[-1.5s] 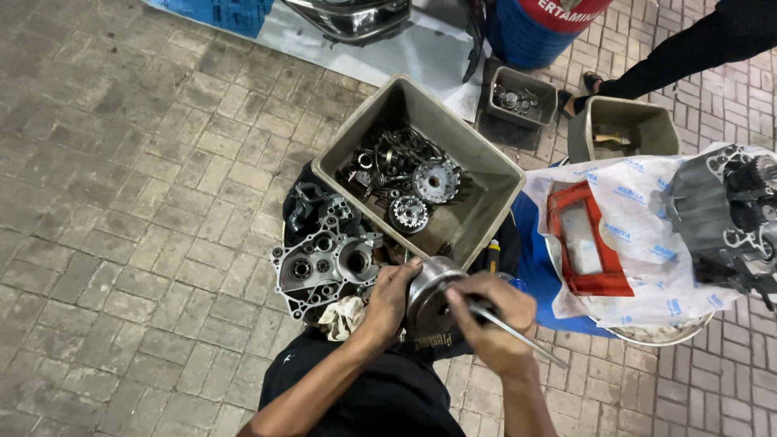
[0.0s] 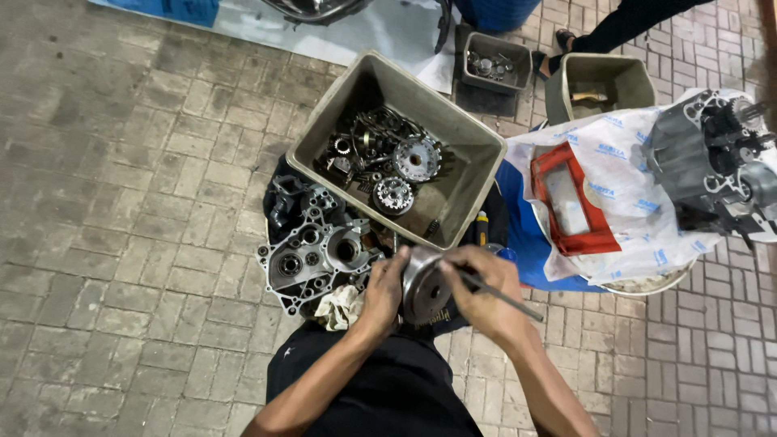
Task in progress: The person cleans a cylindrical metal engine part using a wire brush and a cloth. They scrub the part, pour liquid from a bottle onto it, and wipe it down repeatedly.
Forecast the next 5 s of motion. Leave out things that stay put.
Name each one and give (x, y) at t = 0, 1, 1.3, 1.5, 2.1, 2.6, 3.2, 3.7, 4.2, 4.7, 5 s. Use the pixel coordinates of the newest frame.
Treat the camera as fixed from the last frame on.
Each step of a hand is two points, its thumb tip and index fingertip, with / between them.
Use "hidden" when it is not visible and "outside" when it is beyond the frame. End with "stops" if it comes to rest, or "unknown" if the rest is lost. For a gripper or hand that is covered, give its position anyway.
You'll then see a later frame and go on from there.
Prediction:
thin metal-handled wire brush: (495, 293) (479, 321) (477, 321) (494, 293) (466, 329) (477, 303) (472, 319) (474, 317) (491, 300) (481, 315) (499, 300)
left hand: (420, 248)/(425, 275) (411, 246)/(414, 273) (419, 246)/(420, 276) (413, 241)/(416, 264) (413, 244)/(414, 264) (421, 233)/(417, 252) (407, 246)/(417, 270) (413, 245)/(420, 273) (420, 243)/(418, 265) (414, 246)/(414, 277) (421, 244)/(423, 271)
right hand: (440, 268)/(441, 264) (413, 291)/(418, 291) (412, 286)/(418, 283) (442, 259)/(445, 257) (410, 286)/(413, 281) (417, 266)/(420, 264) (410, 282)/(413, 278) (415, 278)/(421, 274) (441, 261)/(445, 260) (430, 275)/(432, 273) (447, 258)/(453, 259)

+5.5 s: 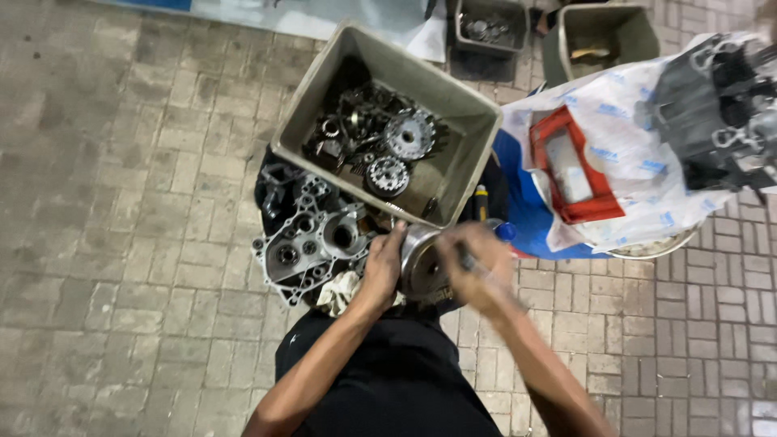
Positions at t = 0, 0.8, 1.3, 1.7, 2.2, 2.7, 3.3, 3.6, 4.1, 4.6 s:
cylindrical metal flywheel: (425, 263) (421, 262) (424, 258) (421, 256) (423, 257) (436, 267) (436, 304) (440, 293) (446, 266) (433, 244)
thin metal-handled wire brush: (492, 280) (470, 306) (482, 291) (477, 287) (478, 293) (534, 277) (499, 293) (503, 294) (503, 285) (538, 249)
left hand: (408, 224)/(414, 252) (420, 221)/(421, 243) (408, 225)/(415, 252) (414, 219)/(416, 239) (416, 219)/(421, 243) (427, 226)/(429, 249) (434, 255)/(433, 271) (415, 255)/(426, 275) (423, 250)/(418, 281) (417, 215)/(423, 238)
right hand: (442, 239)/(444, 242) (409, 264)/(411, 261) (429, 241)/(432, 242) (416, 249)/(421, 251) (411, 255)/(414, 250) (478, 234)/(473, 237) (479, 255)/(453, 244) (489, 247)/(467, 242) (481, 231)/(460, 219) (491, 211)/(502, 207)

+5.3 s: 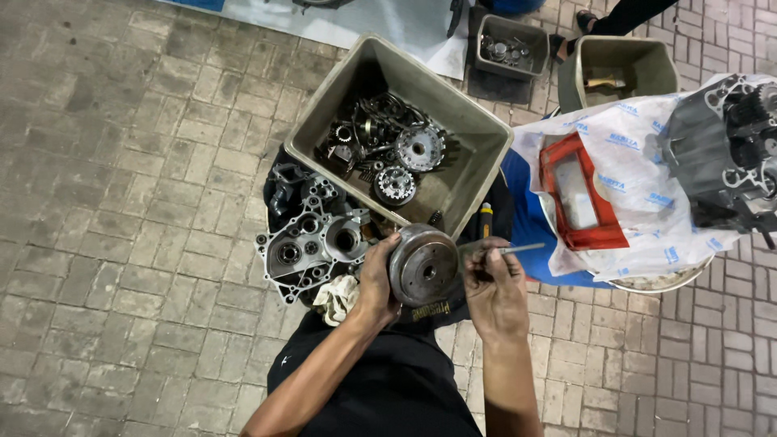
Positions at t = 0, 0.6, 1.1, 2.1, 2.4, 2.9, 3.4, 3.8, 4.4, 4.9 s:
thin metal-handled wire brush: (507, 250) (499, 269) (458, 299) (488, 273) (488, 274) (476, 279) (461, 304) (490, 259) (480, 270) (476, 274)
left hand: (404, 228)/(411, 248) (401, 247)/(401, 270) (405, 238)/(407, 266) (420, 237)/(426, 257) (418, 238)/(424, 263) (415, 237)/(415, 255) (413, 232)/(414, 249) (429, 231)/(428, 250) (416, 235)/(417, 248) (406, 233)/(410, 251)
right hand: (490, 249)/(490, 248) (442, 250)/(443, 252) (407, 267)/(411, 266) (433, 246)/(447, 247) (439, 254)/(437, 259) (430, 258)/(430, 263) (409, 273)/(413, 267) (437, 252)/(433, 251) (442, 247)/(439, 251) (422, 252)/(421, 249)

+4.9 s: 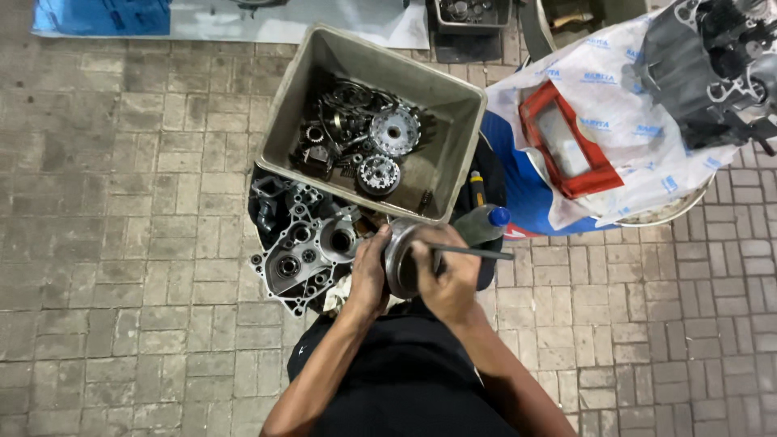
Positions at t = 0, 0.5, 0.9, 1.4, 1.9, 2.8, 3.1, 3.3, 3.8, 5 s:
cylindrical metal flywheel: (410, 256) (408, 258) (407, 257) (409, 259) (408, 257) (408, 261) (416, 264) stops
thin metal-handled wire brush: (467, 250) (473, 233) (465, 257) (477, 232) (453, 275) (471, 232) (489, 236) (517, 236) (508, 265) (474, 270)
left hand: (392, 221)/(401, 238) (401, 219)/(409, 236) (401, 219)/(405, 232) (398, 216)/(402, 233) (390, 216)/(396, 230) (406, 212)/(409, 228) (408, 224)/(411, 237) (408, 223)/(410, 234) (391, 237)/(397, 242) (401, 229)/(405, 241)
right hand: (409, 239)/(408, 236) (424, 228)/(418, 226) (405, 243)/(409, 243) (429, 230)/(424, 234) (391, 256)/(397, 255) (427, 221)/(422, 224) (434, 225)/(434, 225) (460, 223)/(451, 221) (456, 252)/(453, 245) (419, 265)/(421, 262)

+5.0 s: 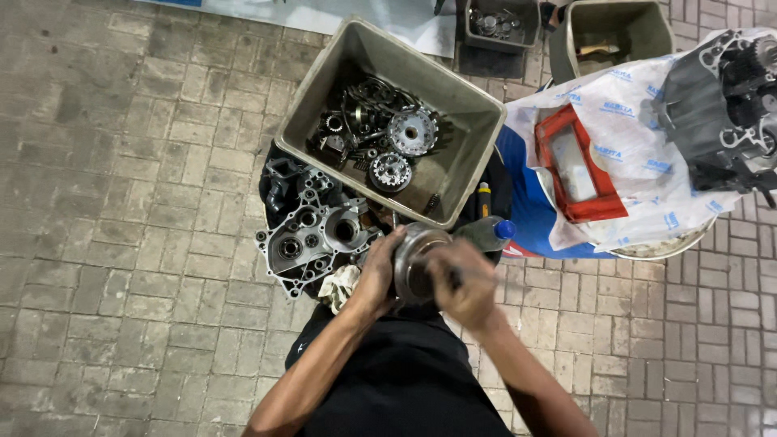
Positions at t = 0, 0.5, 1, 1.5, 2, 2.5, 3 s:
cylindrical metal flywheel: (420, 263) (439, 273) (437, 275) (436, 269) (440, 264) (432, 259) (429, 257)
thin metal-handled wire brush: (476, 273) (525, 271) (508, 272) (500, 263) (488, 272) (485, 280) (496, 259)
left hand: (411, 223)/(411, 237) (429, 235)/(430, 242) (421, 236)/(425, 242) (414, 237)/(422, 249) (430, 229)/(437, 243) (422, 223)/(429, 234) (411, 221)/(412, 235)
right hand: (424, 261)/(425, 259) (469, 249)/(462, 250) (459, 260)/(459, 262) (449, 255)/(449, 257) (432, 254)/(432, 252) (429, 257)/(429, 255) (439, 244)/(439, 244)

